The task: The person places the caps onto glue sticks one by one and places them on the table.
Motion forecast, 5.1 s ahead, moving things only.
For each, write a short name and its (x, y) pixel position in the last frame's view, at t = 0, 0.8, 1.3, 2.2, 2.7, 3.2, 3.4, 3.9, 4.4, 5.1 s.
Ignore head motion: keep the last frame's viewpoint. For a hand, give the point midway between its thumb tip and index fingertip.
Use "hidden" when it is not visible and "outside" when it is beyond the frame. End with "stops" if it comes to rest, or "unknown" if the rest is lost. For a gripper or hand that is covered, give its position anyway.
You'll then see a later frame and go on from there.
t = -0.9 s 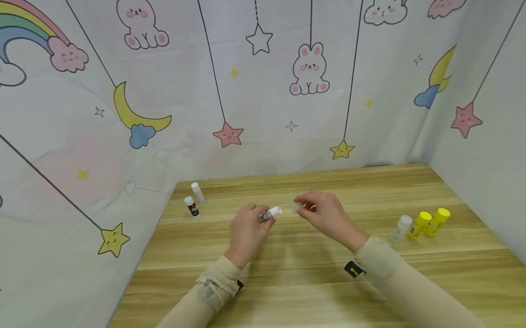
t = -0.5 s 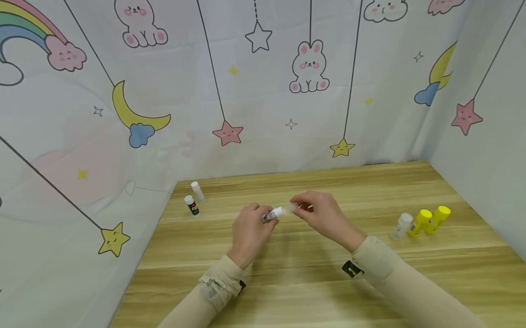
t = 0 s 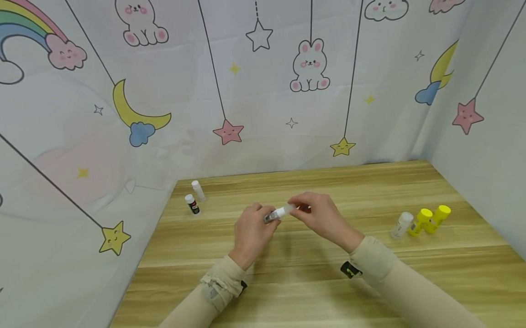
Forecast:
white glue stick with gray label: (275, 214) (277, 217) (278, 218) (284, 217) (294, 226) (312, 231) (321, 232) (342, 233) (359, 234) (379, 232)
clear glue stick cap: (290, 208) (289, 211) (288, 213) (291, 213) (301, 217) (317, 221) (326, 222) (347, 222) (364, 223) (385, 220)
left hand: (274, 216) (276, 217) (279, 218) (284, 220) (273, 207) (252, 190) (242, 184) (220, 177) (207, 174) (197, 181)
right hand: (284, 207) (282, 210) (282, 211) (284, 213) (294, 215) (309, 219) (317, 221) (337, 222) (353, 222) (372, 219)

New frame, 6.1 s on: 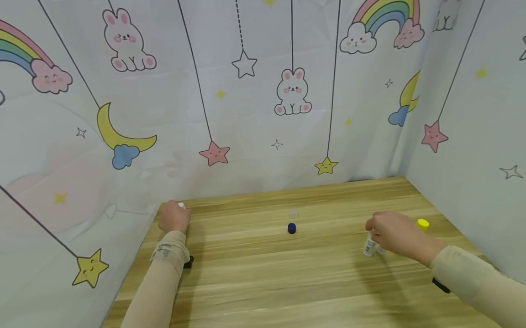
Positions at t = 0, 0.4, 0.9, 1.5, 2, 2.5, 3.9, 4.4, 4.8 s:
white glue stick: (181, 207) (181, 207) (183, 201) (186, 193) (196, 194) (205, 200) (225, 212) (234, 215) (237, 215)
left hand: (182, 210) (181, 211) (181, 206) (188, 194) (196, 195) (202, 200) (222, 213) (230, 216) (233, 216)
right hand: (364, 234) (358, 229) (338, 220) (307, 214) (292, 207) (289, 205) (287, 210) (281, 211) (280, 211)

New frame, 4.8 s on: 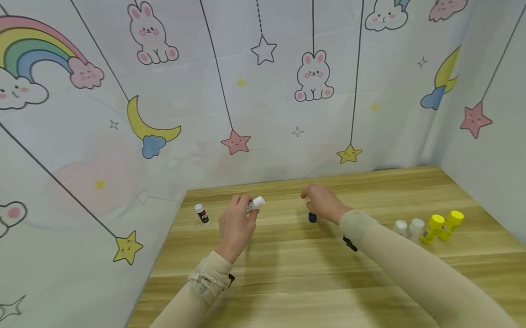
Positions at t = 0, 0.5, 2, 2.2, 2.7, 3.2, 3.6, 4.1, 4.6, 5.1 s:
white glue stick: (255, 203) (257, 202) (266, 200) (269, 201) (275, 204) (278, 204) (279, 206) (281, 206) (282, 208) (284, 211)
clear glue stick cap: (306, 200) (308, 196) (301, 198) (298, 199) (295, 200) (291, 200) (291, 201) (292, 202) (291, 205) (289, 207)
left hand: (252, 204) (254, 204) (264, 200) (268, 201) (274, 204) (276, 205) (278, 206) (280, 206) (281, 209) (282, 214)
right hand: (300, 200) (301, 197) (292, 198) (289, 198) (285, 199) (284, 199) (283, 199) (282, 201) stops

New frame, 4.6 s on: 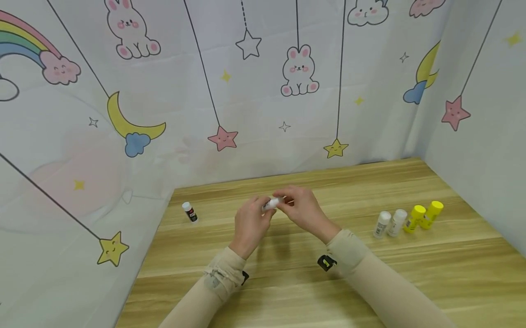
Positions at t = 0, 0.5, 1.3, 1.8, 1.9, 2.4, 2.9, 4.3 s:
white glue stick: (270, 204) (272, 207) (279, 211) (290, 222) (292, 224) (303, 226) (317, 227) (359, 225)
clear glue stick cap: (279, 200) (277, 203) (285, 204) (298, 212) (300, 213) (309, 215) (323, 217) (361, 215)
left hand: (269, 205) (271, 210) (268, 207) (242, 200) (237, 199) (223, 195) (207, 196) (189, 202)
right hand: (270, 199) (270, 201) (277, 204) (289, 211) (292, 212) (302, 215) (315, 215) (353, 216)

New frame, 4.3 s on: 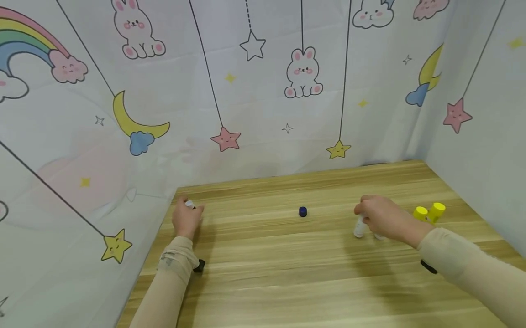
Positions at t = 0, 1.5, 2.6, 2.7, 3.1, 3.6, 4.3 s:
dark blue glue stick: (191, 206) (192, 206) (210, 206) (212, 206) (218, 208) (237, 214) (249, 218)
dark blue cap: (302, 211) (302, 211) (302, 211) (302, 209) (301, 212) (286, 211) (281, 212)
left hand: (192, 201) (192, 208) (211, 206) (212, 207) (219, 209) (236, 215) (249, 220)
right hand: (354, 218) (329, 203) (294, 206) (292, 207) (292, 212) (277, 212) (273, 213)

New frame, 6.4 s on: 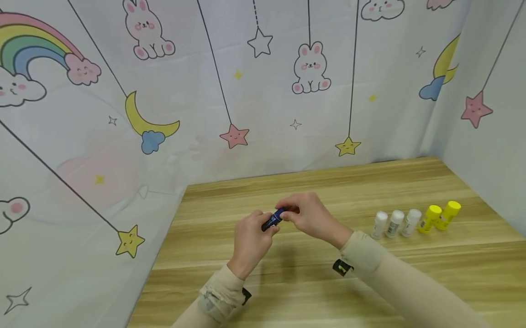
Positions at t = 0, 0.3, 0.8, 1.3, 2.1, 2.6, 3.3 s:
dark blue glue stick: (271, 221) (272, 222) (274, 219) (288, 214) (324, 230) (345, 230) (360, 230)
dark blue cap: (279, 213) (279, 214) (281, 211) (294, 208) (328, 219) (348, 219) (361, 219)
left hand: (273, 222) (273, 223) (275, 219) (279, 209) (274, 197) (271, 190) (270, 189)
right hand: (273, 211) (273, 212) (275, 210) (286, 207) (317, 219) (337, 218) (351, 219)

